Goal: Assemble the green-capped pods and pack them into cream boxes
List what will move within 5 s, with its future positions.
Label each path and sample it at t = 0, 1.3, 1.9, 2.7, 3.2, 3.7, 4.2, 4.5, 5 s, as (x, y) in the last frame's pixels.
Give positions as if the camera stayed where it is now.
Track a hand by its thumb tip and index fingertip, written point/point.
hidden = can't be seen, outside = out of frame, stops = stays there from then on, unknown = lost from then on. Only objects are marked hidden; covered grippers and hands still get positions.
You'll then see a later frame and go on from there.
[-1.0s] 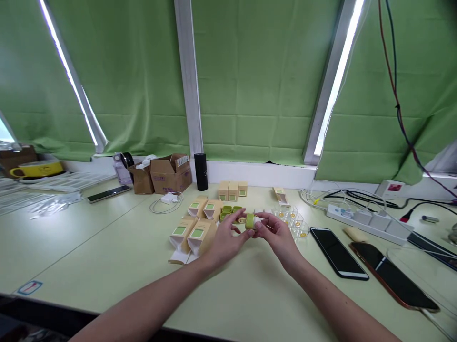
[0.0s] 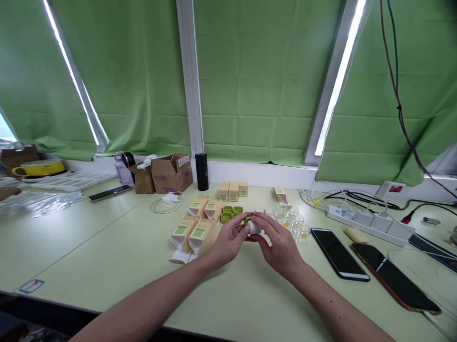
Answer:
white pod insert: (254, 227) (252, 228) (251, 228) (261, 215) (259, 219) (257, 223) (254, 227) (252, 226) (248, 217)
left hand: (253, 227)/(256, 213) (258, 232)/(256, 213) (257, 229)/(256, 216) (244, 221)/(245, 211) (246, 232)/(253, 213) (249, 231)/(252, 215) (252, 223)/(248, 212) (251, 223)/(256, 227) (243, 214)/(247, 221)
right hand: (259, 232)/(251, 219) (259, 234)/(249, 220) (257, 233)/(248, 223) (262, 220)/(262, 215) (265, 216)/(257, 223) (266, 216)/(259, 227) (267, 215)/(255, 233) (268, 215)/(256, 234) (254, 228)/(255, 241)

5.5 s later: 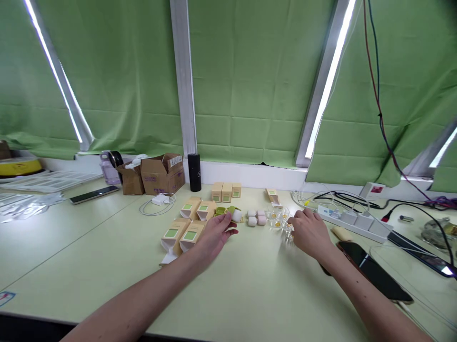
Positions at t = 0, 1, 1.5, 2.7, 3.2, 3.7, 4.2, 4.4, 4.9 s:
green cap with cream loop: (232, 213) (227, 208) (228, 210) (231, 213) (235, 217) (239, 220) (240, 222) stops
white pod insert: (237, 216) (231, 211) (232, 212) (235, 217) (240, 223) (243, 227) (244, 229) hidden hidden
clear pod cup with yellow sticker: (288, 231) (255, 221) (252, 223) (247, 231) stops
left hand: (231, 213)/(235, 218) (226, 209)/(231, 214) (227, 211)/(232, 215) (233, 214)/(234, 216) (239, 218)/(238, 222) (242, 222)/(242, 226) (244, 226)/(244, 224) stops
right hand: (296, 230)/(291, 228) (259, 229)/(255, 210) (260, 221)/(253, 217) (251, 229)/(254, 220) stops

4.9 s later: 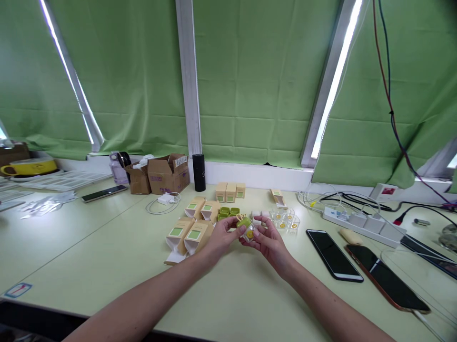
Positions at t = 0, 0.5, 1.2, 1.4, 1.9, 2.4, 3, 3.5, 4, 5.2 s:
green cap with cream loop: (245, 223) (246, 222) (250, 222) (251, 219) (250, 220) (252, 218) (251, 217) (248, 225) (246, 223) (249, 241)
clear pod cup with yellow sticker: (248, 232) (249, 231) (250, 229) (251, 226) (250, 228) (255, 224) (252, 225) (253, 225) (252, 225) (249, 250)
left hand: (249, 227)/(250, 225) (250, 226)/(249, 221) (248, 224)/(244, 218) (253, 235)/(246, 216) (249, 234)/(247, 217) (248, 234)/(243, 215) (247, 229)/(244, 215) (250, 233)/(248, 215) (250, 232)/(246, 216) (251, 252)/(253, 239)
right hand: (254, 230)/(256, 221) (255, 231)/(256, 220) (255, 229)/(258, 217) (258, 226)/(260, 214) (257, 226)/(256, 217) (264, 219)/(255, 218) (262, 223)/(257, 214) (252, 234)/(260, 213) (254, 236)/(262, 211) (277, 207)/(270, 202)

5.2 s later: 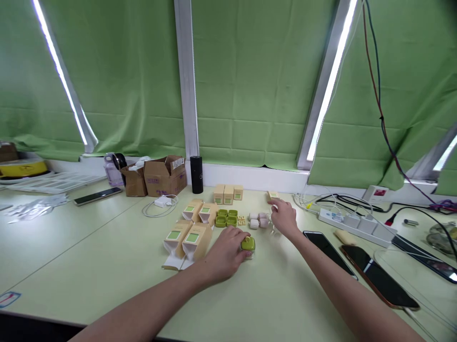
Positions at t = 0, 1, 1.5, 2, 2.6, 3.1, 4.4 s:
cream box with green label: (273, 197) (270, 197) (265, 177) (233, 202) (234, 227) (242, 231) (241, 220)
left hand: (250, 255)/(252, 242) (236, 228)/(244, 225) (237, 224)/(241, 219) (230, 212)/(238, 205) (238, 228)/(231, 218) (231, 231)/(236, 233) (235, 220)/(230, 202)
right hand: (275, 209)/(268, 204) (272, 207)/(270, 206) (271, 194)/(264, 188) (253, 238)/(238, 219) (262, 233)/(264, 216) (262, 234)/(261, 224) (257, 241)/(251, 220)

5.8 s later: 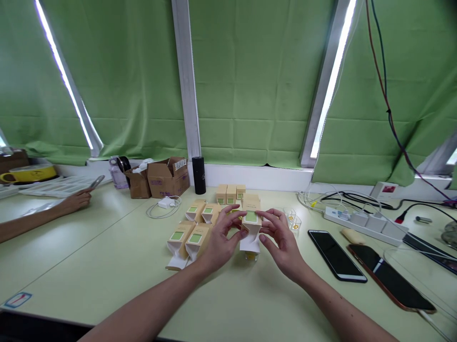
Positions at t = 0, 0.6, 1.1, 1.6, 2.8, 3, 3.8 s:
left hand: (245, 231)/(246, 216) (245, 230)/(246, 218) (246, 231)/(246, 219) (246, 232)/(248, 221) (246, 235)/(248, 219) (244, 241)/(250, 216) (249, 238)/(245, 214)

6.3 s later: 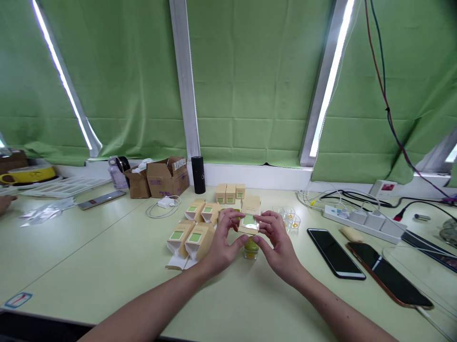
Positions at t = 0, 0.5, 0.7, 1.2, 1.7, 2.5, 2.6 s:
cream box with green label: (250, 219) (249, 220) (249, 220) (249, 214) (246, 211) (237, 214) (236, 216)
left hand: (248, 234)/(245, 218) (247, 231)/(244, 221) (246, 231)/(243, 222) (245, 231)/(244, 218) (244, 228)/(236, 212) (236, 221)/(228, 208) (236, 223)/(229, 208)
right hand: (256, 235)/(255, 220) (258, 233)/(254, 220) (258, 232)/(254, 221) (259, 231)/(253, 218) (254, 241)/(249, 220) (257, 253)/(250, 234) (259, 252)/(252, 233)

